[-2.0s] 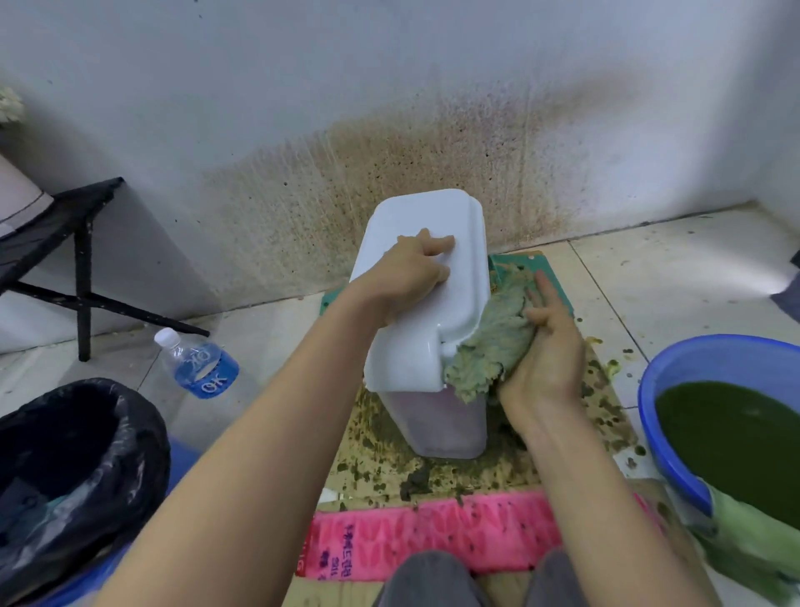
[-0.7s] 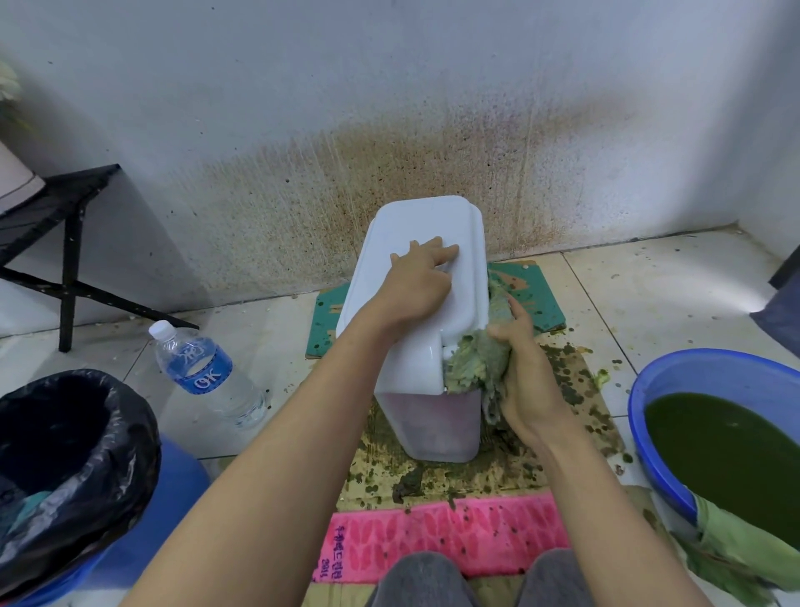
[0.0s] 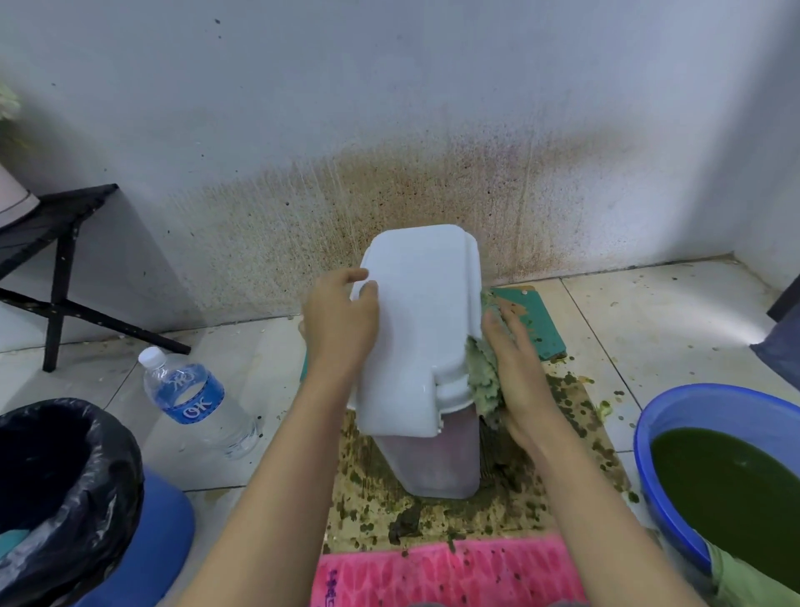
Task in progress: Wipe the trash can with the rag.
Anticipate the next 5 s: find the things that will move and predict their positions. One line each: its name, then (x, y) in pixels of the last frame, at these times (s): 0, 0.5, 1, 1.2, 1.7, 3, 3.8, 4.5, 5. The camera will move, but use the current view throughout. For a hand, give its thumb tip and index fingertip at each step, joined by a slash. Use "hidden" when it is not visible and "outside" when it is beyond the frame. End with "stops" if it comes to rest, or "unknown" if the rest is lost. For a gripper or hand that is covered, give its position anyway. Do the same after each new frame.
green rag: (484, 369) (492, 288) (489, 338) (508, 317) (551, 307) (511, 319) (546, 333) (534, 267) (543, 287)
left hand: (372, 281)/(370, 271) (402, 287)/(382, 293) (390, 293)/(400, 274) (405, 282)/(413, 285) (338, 339)/(340, 338) (450, 252)/(456, 282) (459, 253)/(459, 281) (477, 261)/(455, 260) (480, 264)/(457, 257)
right hand: (482, 314)/(488, 300) (484, 262)/(487, 272) (518, 313)/(553, 312) (545, 285)/(551, 288) (542, 251)/(519, 264) (516, 296)/(516, 278) (536, 343)/(559, 296) (526, 273)/(522, 270) (533, 296)/(552, 260)

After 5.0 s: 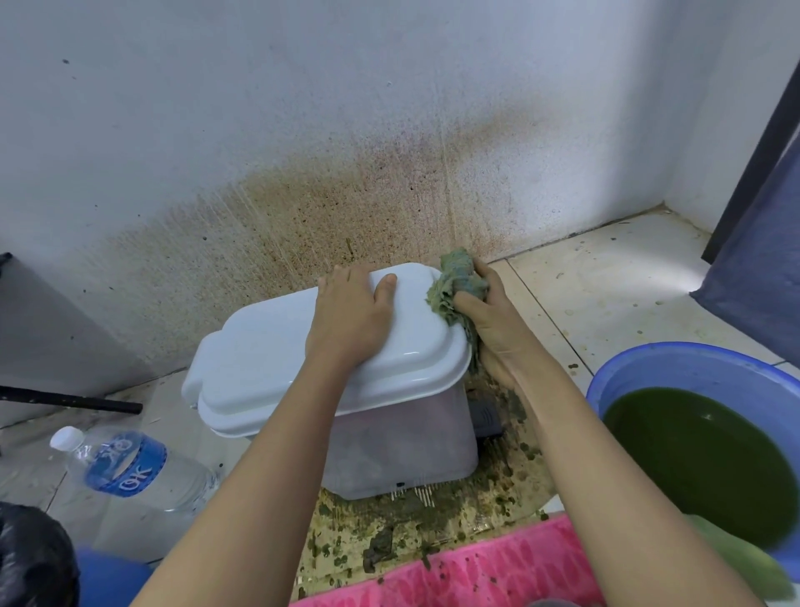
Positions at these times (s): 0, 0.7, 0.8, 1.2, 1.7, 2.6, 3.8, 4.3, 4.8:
white lidded pedal trash can: (362, 386) (362, 386) (362, 386) (362, 386) (362, 386) (353, 383) (295, 392) stops
green rag: (455, 288) (433, 334) (424, 315) (431, 305) (447, 331) (276, 319) (415, 411) (430, 440) (373, 402)
left hand: (386, 276)/(368, 270) (383, 275)/(372, 275) (380, 274)/(374, 287) (379, 271)/(369, 283) (380, 272)/(372, 270) (289, 238)/(293, 287) (269, 282)/(260, 285) (258, 286)/(255, 298) (268, 278)/(256, 288)
right hand: (444, 300)/(461, 257) (424, 327)/(419, 288) (414, 304)/(410, 276) (425, 260)/(427, 250) (448, 287)/(437, 273) (269, 347)/(269, 331) (405, 435)/(420, 403) (419, 479)/(433, 436) (373, 435)/(376, 394)

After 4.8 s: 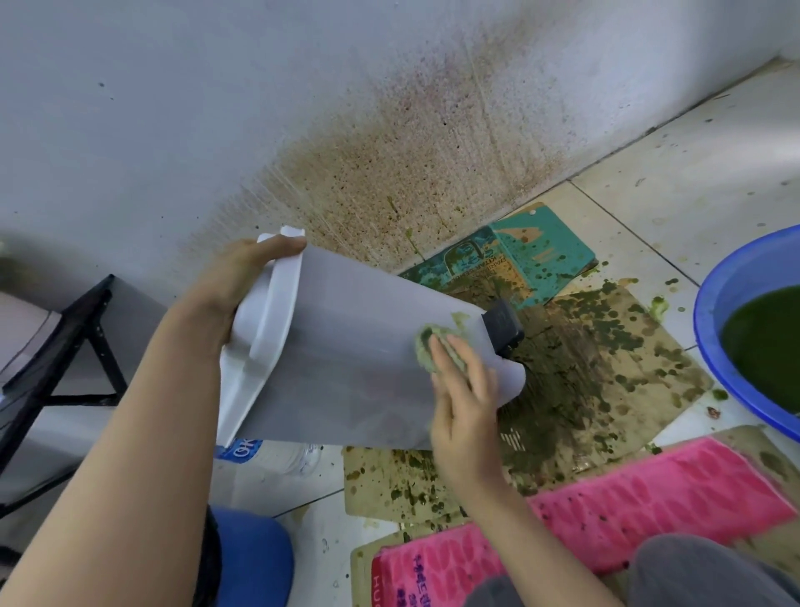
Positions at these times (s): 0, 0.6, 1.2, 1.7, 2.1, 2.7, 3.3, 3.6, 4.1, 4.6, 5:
white lidded pedal trash can: (362, 353) (370, 350) (356, 361) (388, 350) (339, 360) (360, 349) (424, 335) (421, 340) (433, 334) (456, 312) (440, 344)
green rag: (436, 347) (429, 332) (362, 278) (334, 298) (392, 313) (402, 329) (661, 298) (461, 270) (445, 311) (336, 390) (384, 282)
left hand: (306, 238)/(301, 256) (318, 236)/(306, 249) (326, 224)/(307, 238) (286, 226)/(292, 262) (258, 243)/(261, 267) (328, 206)/(310, 230) (387, 181)/(392, 203) (292, 301)/(280, 299) (276, 317)/(273, 294) (271, 335)/(277, 307) (273, 331)/(279, 305)
right hand: (442, 381)/(438, 339) (451, 364)/(428, 321) (340, 292)/(331, 258) (296, 322)/(295, 277) (375, 264)/(382, 299) (401, 311)/(401, 298) (716, 238)/(651, 238) (450, 298)/(431, 257) (472, 334)/(411, 318) (351, 388)/(325, 365) (317, 328)/(365, 260)

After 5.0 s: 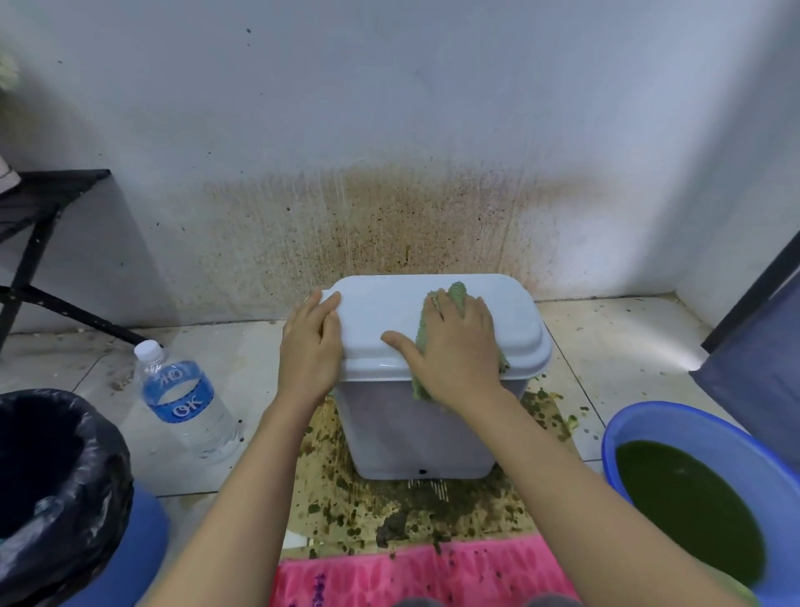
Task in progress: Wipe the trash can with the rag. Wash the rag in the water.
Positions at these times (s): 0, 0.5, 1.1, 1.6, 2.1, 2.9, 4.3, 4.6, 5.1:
green rag: (450, 319) (516, 394) (737, 491) (688, 496) (702, 494) (727, 476) (707, 493) (714, 496) (695, 493)
left hand: (328, 313)/(334, 293) (486, 333)/(498, 321) (743, 491)/(744, 482) (680, 514)/(684, 480) (700, 506)/(693, 493) (707, 476)/(731, 482) (698, 500)/(699, 499) (695, 510)/(709, 509) (662, 504)/(677, 503)
right hand: (389, 330)/(433, 295) (526, 334)/(530, 318) (761, 476)/(742, 457) (693, 523)/(689, 481) (726, 484)/(727, 489) (715, 490)/(695, 467) (693, 503)/(715, 496) (708, 503)/(724, 497) (686, 514)/(697, 496)

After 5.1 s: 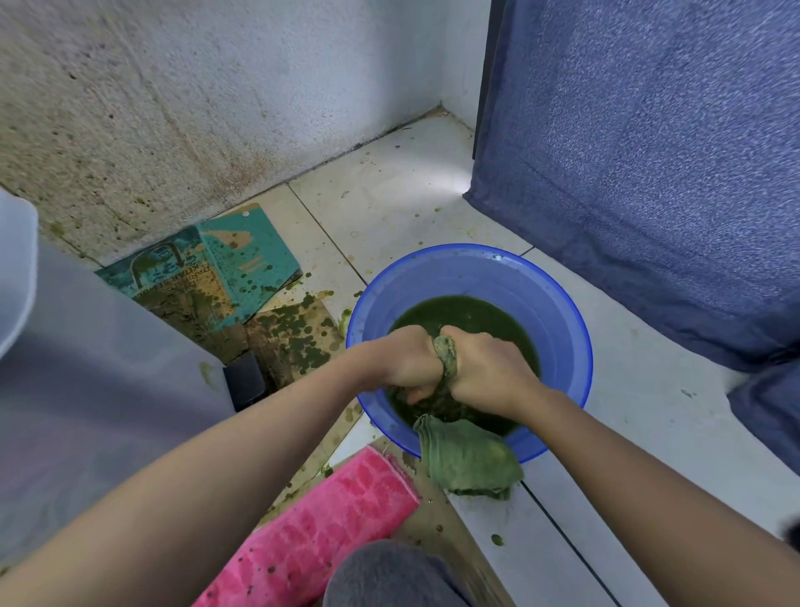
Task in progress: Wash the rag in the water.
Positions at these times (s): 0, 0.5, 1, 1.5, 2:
green rag: (445, 357) (461, 337) (444, 341) (520, 351) (538, 428)
left hand: (413, 390)/(419, 387) (454, 318)/(434, 329) (435, 291)/(431, 297) (498, 334)/(481, 302) (525, 406)/(509, 383)
right hand: (448, 380)/(450, 358) (460, 303)/(448, 336) (450, 353)/(472, 323) (526, 324)/(518, 320) (552, 403)/(565, 375)

